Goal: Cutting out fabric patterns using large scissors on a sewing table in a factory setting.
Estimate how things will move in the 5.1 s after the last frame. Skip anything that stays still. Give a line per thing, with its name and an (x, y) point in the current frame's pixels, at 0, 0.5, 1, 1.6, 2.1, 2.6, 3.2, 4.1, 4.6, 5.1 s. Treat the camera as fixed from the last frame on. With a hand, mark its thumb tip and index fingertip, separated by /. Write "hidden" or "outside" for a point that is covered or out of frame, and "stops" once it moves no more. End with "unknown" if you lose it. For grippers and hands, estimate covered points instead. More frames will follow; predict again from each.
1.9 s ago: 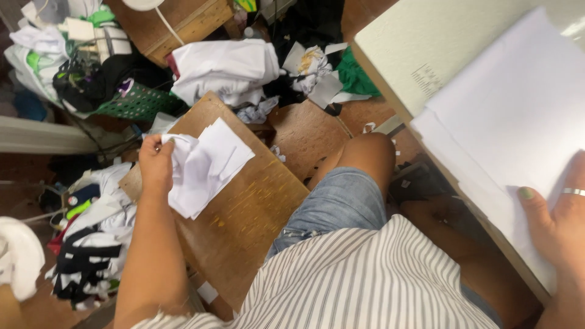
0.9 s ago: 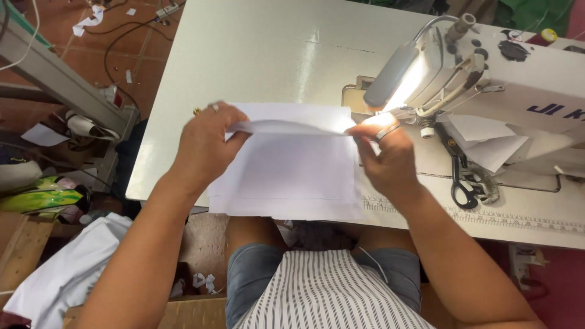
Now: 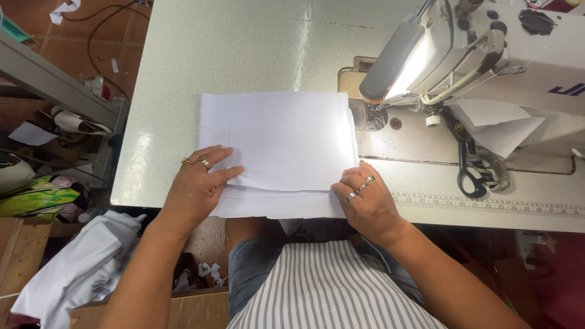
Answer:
white fabric sheet: (285, 142) (286, 142) (283, 145) (282, 145) (268, 142) (264, 139) (264, 140) (258, 130) (275, 146) (270, 146)
stack of white fabric: (279, 157) (279, 157) (274, 158) (275, 156) (255, 148) (257, 145) (260, 145) (255, 134) (271, 151) (270, 151)
large black scissors: (465, 157) (465, 157) (465, 157) (465, 157) (465, 156) (463, 153) (463, 153) (498, 205) (391, 235) (373, 234)
left hand: (224, 175)/(239, 174) (224, 181)/(236, 180) (224, 181)/(237, 171) (279, 161)/(250, 133) (259, 151)/(246, 114) (210, 109)/(213, 105) (210, 104)/(211, 99) (300, 136)/(254, 101) (316, 181)/(279, 131) (319, 183)/(276, 129)
right hand: (336, 186)/(335, 188) (339, 188)/(336, 189) (346, 183)/(339, 183) (378, 158)/(384, 137) (480, 196)/(489, 174) (479, 195)/(487, 175) (476, 191)/(483, 167) (566, 226)/(526, 210) (428, 289)/(395, 252) (375, 274)/(375, 257)

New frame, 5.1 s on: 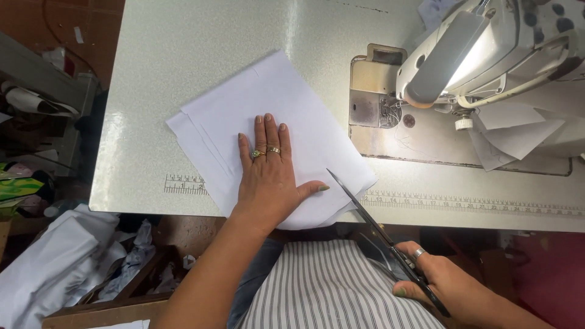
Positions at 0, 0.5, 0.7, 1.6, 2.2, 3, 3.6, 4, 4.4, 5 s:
white fabric sheet: (274, 142) (271, 142) (271, 142) (264, 140) (257, 142) (245, 139) (232, 125) (252, 145) (268, 165) (262, 162)
stack of white fabric: (270, 145) (267, 146) (266, 146) (260, 144) (252, 147) (240, 143) (227, 129) (247, 149) (266, 167) (260, 164)
large black scissors: (386, 239) (361, 215) (356, 213) (320, 174) (298, 142) (319, 104) (444, 234) (443, 228) (417, 226) (394, 210)
wide white fabric strip: hidden hidden hidden hidden (304, 114) (323, 150) (316, 238) hidden hidden hidden
left hand: (328, 184)/(282, 124) (328, 185)/(280, 122) (330, 187)/(280, 122) (326, 187)/(277, 121) (319, 190)/(274, 122) (296, 169)/(274, 110) (275, 93)/(239, 65) (314, 139)/(283, 91) (323, 200)/(314, 139) (325, 203)/(304, 133)
right hand: (392, 285)/(386, 262) (372, 254)/(363, 233) (371, 255)/(362, 243) (332, 207)/(337, 203) (305, 158)/(315, 170) (321, 139)/(339, 112) (473, 277)/(434, 250) (472, 266)/(432, 241) (420, 267)/(398, 233) (385, 259)/(394, 210)

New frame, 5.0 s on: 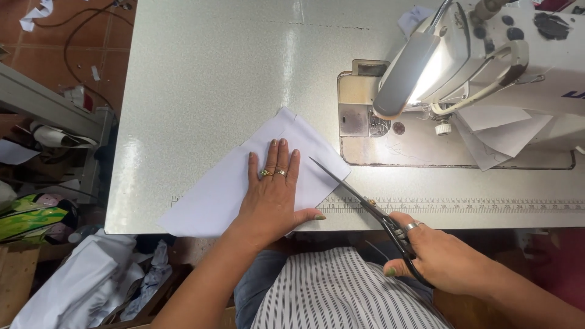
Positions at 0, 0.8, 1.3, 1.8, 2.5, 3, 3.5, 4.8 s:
white fabric sheet: (259, 181) (259, 178) (253, 180) (252, 181) (237, 159) (239, 163) (257, 179) (247, 156)
stack of white fabric: (257, 183) (257, 180) (251, 182) (251, 183) (235, 162) (236, 165) (254, 181) (244, 157)
large black scissors: (382, 219) (367, 203) (347, 178) (336, 167) (441, 233) (449, 210) hidden (437, 243)
narrow white fabric strip: hidden hidden hidden (316, 142) (385, 204) (361, 223) stops
left hand: (322, 215)/(295, 151) (325, 217)/(295, 151) (322, 218)/(293, 150) (322, 218)/(292, 151) (290, 194)/(296, 142) (297, 170)/(277, 136) (298, 205)/(293, 164) (275, 160)/(230, 119)
right hand: (379, 268)/(388, 218) (365, 239)/(371, 220) (346, 216)/(362, 187) (338, 201)/(352, 172) (456, 268)/(454, 261) (485, 254)/(457, 230) unknown

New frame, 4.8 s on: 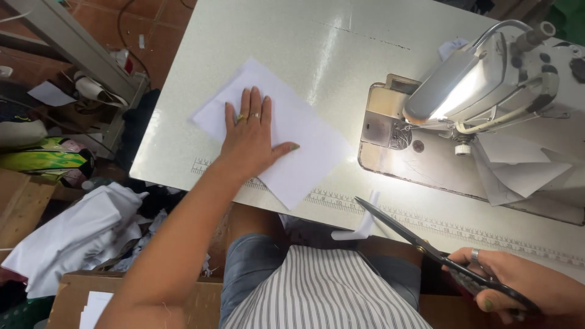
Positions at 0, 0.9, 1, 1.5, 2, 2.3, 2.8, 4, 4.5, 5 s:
white fabric sheet: (272, 133) (282, 148) (280, 150) (278, 147) (276, 149) (278, 149) (277, 147) (271, 148) (269, 151) (257, 143)
stack of white fabric: (270, 134) (279, 149) (278, 150) (276, 148) (274, 149) (275, 150) (275, 148) (268, 149) (267, 152) (257, 143)
large black scissors: (434, 254) (403, 245) (389, 240) (381, 236) (366, 219) (367, 220) (350, 199) (318, 160) (308, 145) (356, 148)
tapered white fabric strip: hidden hidden hidden hidden hidden hidden hidden hidden (304, 127) (324, 158)
left hand: (298, 143)/(266, 97) (320, 183)/(282, 129) (321, 187)/(284, 132) (322, 187)/(281, 129) (323, 187)/(279, 128) (323, 187)/(278, 128) (323, 187)/(277, 127) (316, 188)/(275, 128) (315, 190)/(274, 128) (291, 150)/(273, 111)
right hand: (464, 291)/(445, 277) (428, 286)/(405, 258) (407, 283)/(393, 245) (386, 273)/(379, 244) (369, 256)/(370, 235) (362, 254)/(370, 238) (342, 232)/(354, 220) (311, 185)/(327, 177) (300, 165)/(317, 164) (356, 185)/(368, 164)

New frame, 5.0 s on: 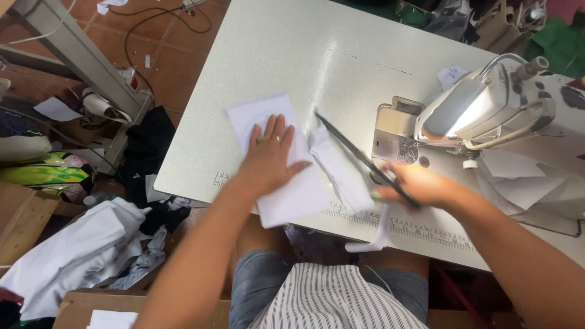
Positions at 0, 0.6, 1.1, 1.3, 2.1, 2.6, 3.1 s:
white fabric sheet: (277, 160) (270, 142) (290, 172) (296, 180) stops
stack of white fabric: (277, 160) (270, 142) (290, 172) (296, 180) stops
large black scissors: (370, 164) (460, 269) (439, 266) (411, 250) (390, 230) (381, 218) (371, 206)
left hand: (310, 166)/(291, 131) (308, 117)/(269, 95) (331, 207)/(318, 146) (333, 233)/(330, 167) (332, 236)/(325, 164) stops
right hand: (372, 199)/(380, 179) (485, 315)/(465, 297) (474, 293)/(441, 285) (438, 288)/(408, 266) (385, 267)/(393, 249) (375, 247)/(381, 235) (365, 238)/(380, 225)

